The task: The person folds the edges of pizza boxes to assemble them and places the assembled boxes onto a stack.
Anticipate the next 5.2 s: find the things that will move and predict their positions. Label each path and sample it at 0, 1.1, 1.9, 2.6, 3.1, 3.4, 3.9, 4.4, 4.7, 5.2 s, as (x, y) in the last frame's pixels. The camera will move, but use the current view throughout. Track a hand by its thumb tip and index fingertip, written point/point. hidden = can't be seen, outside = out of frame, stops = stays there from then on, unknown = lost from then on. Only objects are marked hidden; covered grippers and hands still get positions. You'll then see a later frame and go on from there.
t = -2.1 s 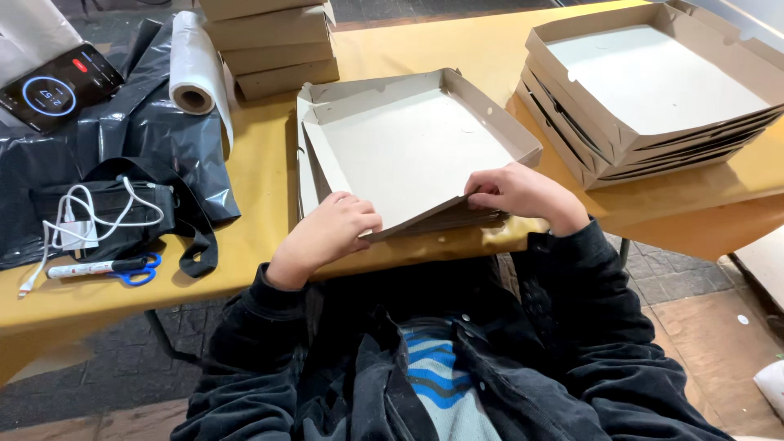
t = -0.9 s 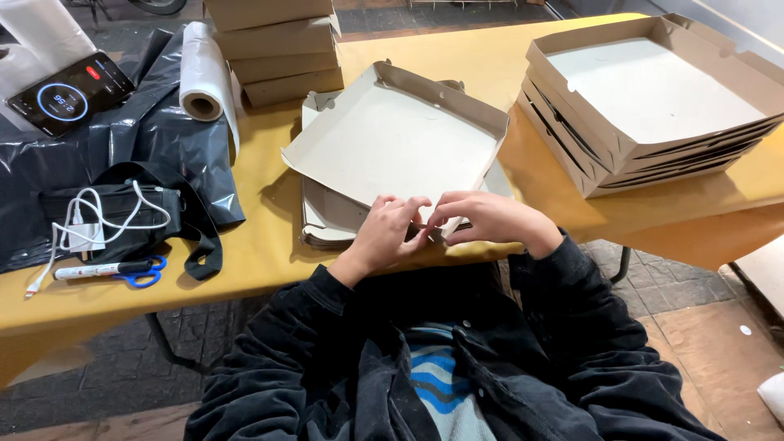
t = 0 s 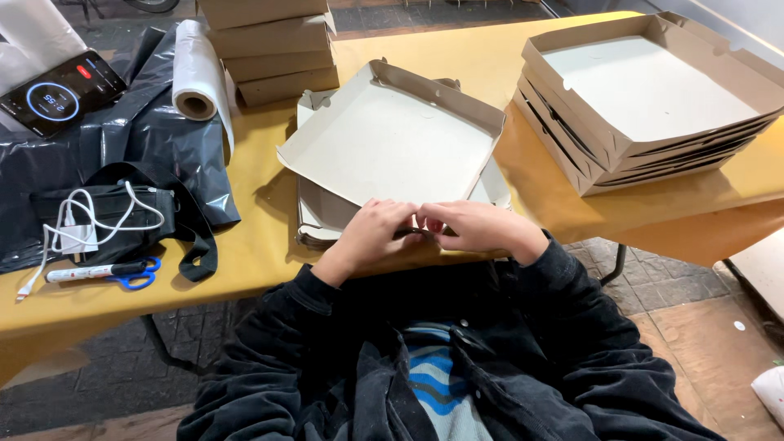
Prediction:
cardboard pizza box tray with white inside: (394, 143) (418, 153) (404, 153) (402, 153) (402, 153) (402, 151) (402, 151) (406, 158) (415, 159) (406, 152)
left hand: (416, 239)/(417, 218) (344, 233)/(352, 232) (413, 256)/(416, 236) (406, 254)/(412, 234) (405, 250)/(410, 237) (400, 243)/(399, 237) (392, 237)/(392, 232) (362, 223)/(362, 217) (353, 233)/(354, 228) (384, 250)/(387, 242)
right hand: (437, 240)/(423, 226) (509, 203)/(502, 195) (445, 259)/(423, 230) (423, 250)/(416, 240) (422, 249)/(411, 243) (415, 254)/(409, 243) (416, 255)/(413, 245) (471, 242)/(447, 238) (512, 218)/(498, 220) (512, 171)/(500, 160)

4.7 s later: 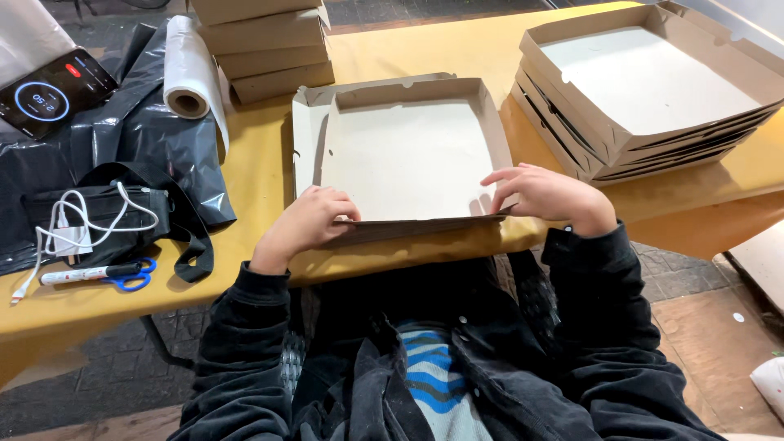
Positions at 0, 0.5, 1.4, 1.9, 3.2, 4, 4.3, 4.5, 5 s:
cardboard pizza box tray with white inside: (412, 154) (402, 147) (393, 138) (390, 136) (396, 143) (577, 34) (698, 21) (687, 40) (671, 53)
left hand: (350, 230)/(351, 224) (381, 246)/(385, 239) (400, 229)/(406, 208) (395, 230)/(411, 195) (407, 226)/(413, 209) (440, 232)/(452, 207) (435, 238)/(448, 214) (438, 233)/(446, 216) (432, 230)/(434, 213)
right hand: (510, 213)/(496, 215) (510, 165)/(498, 154) (428, 232)/(416, 217) (409, 233)/(410, 227) (417, 240)/(428, 217) (570, 138)/(596, 125) (643, 114)/(672, 112) (648, 117)/(669, 111) (630, 123)/(648, 108)

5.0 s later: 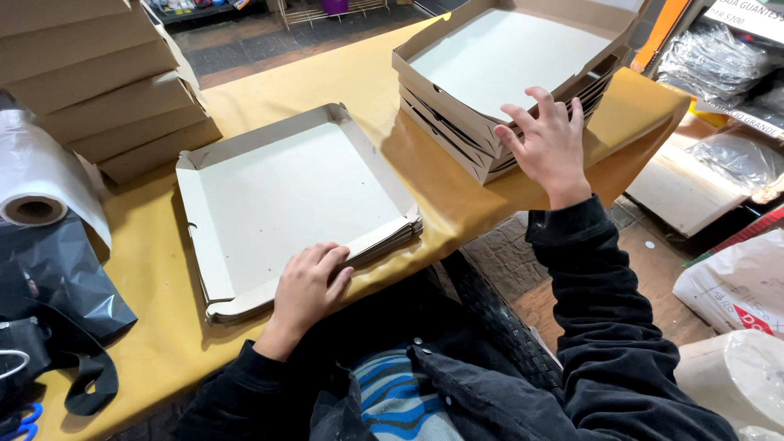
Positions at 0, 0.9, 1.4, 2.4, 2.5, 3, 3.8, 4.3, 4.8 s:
cardboard pizza box tray with white inside: (508, 59) (495, 76) stops
cardboard pizza box tray with white inside: (292, 208) (285, 203) (283, 207) (277, 214) (278, 213) (277, 212) (290, 214) (282, 209) (269, 200)
left hand: (352, 270)/(349, 253) (314, 262)/(320, 253) (317, 262)/(317, 257) (319, 260)/(322, 256) (320, 261)/(322, 257) (298, 279)/(295, 271) (282, 314)/(282, 320) (351, 293)/(360, 286) (336, 271)/(337, 248)
right hand: (495, 126)/(507, 108) (403, 222)/(393, 212) (417, 224)/(406, 213) (393, 215)/(396, 204) (392, 214)/(396, 204) (396, 212)/(397, 204) (415, 195)/(414, 182) (384, 227)/(380, 198) (356, 276)/(344, 273)

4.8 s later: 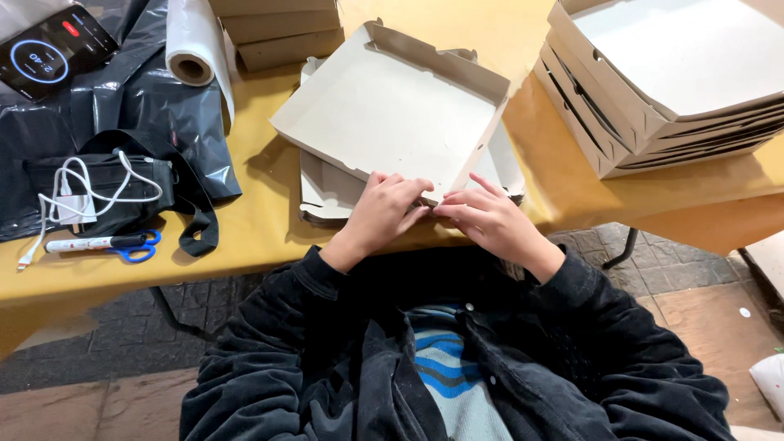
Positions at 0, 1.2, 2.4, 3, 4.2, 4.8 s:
cardboard pizza box tray with white inside: (394, 116) (412, 122) (411, 139) (427, 136) (431, 132) (420, 131)
left hand: (426, 209)/(434, 187) (370, 193)/(372, 176) (379, 234)/(389, 226) (417, 236)/(417, 227) (396, 206)/(397, 200) (405, 210)/(405, 208)
right hand: (448, 218)/(439, 211) (461, 211)/(462, 201) (509, 176)/(513, 142) (428, 238)/(418, 224) (426, 229)/(417, 225) (428, 231)/(424, 220)

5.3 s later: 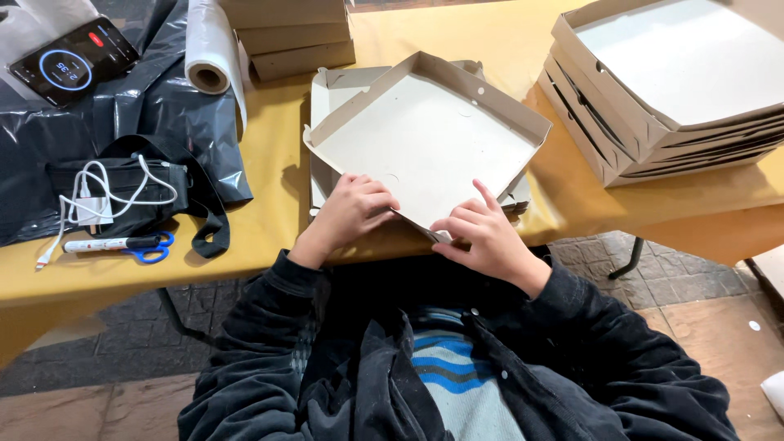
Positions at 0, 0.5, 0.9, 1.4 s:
cardboard pizza box tray with white inside: (425, 143) (433, 151) (444, 152) (429, 157)
left hand: (396, 216)/(393, 210) (350, 206)/(355, 196) (350, 224)/(355, 222) (391, 244)/(396, 246)
right hand: (432, 243)/(435, 229) (492, 244)/(484, 235) (539, 228)/(533, 221) (532, 178)/(541, 153)

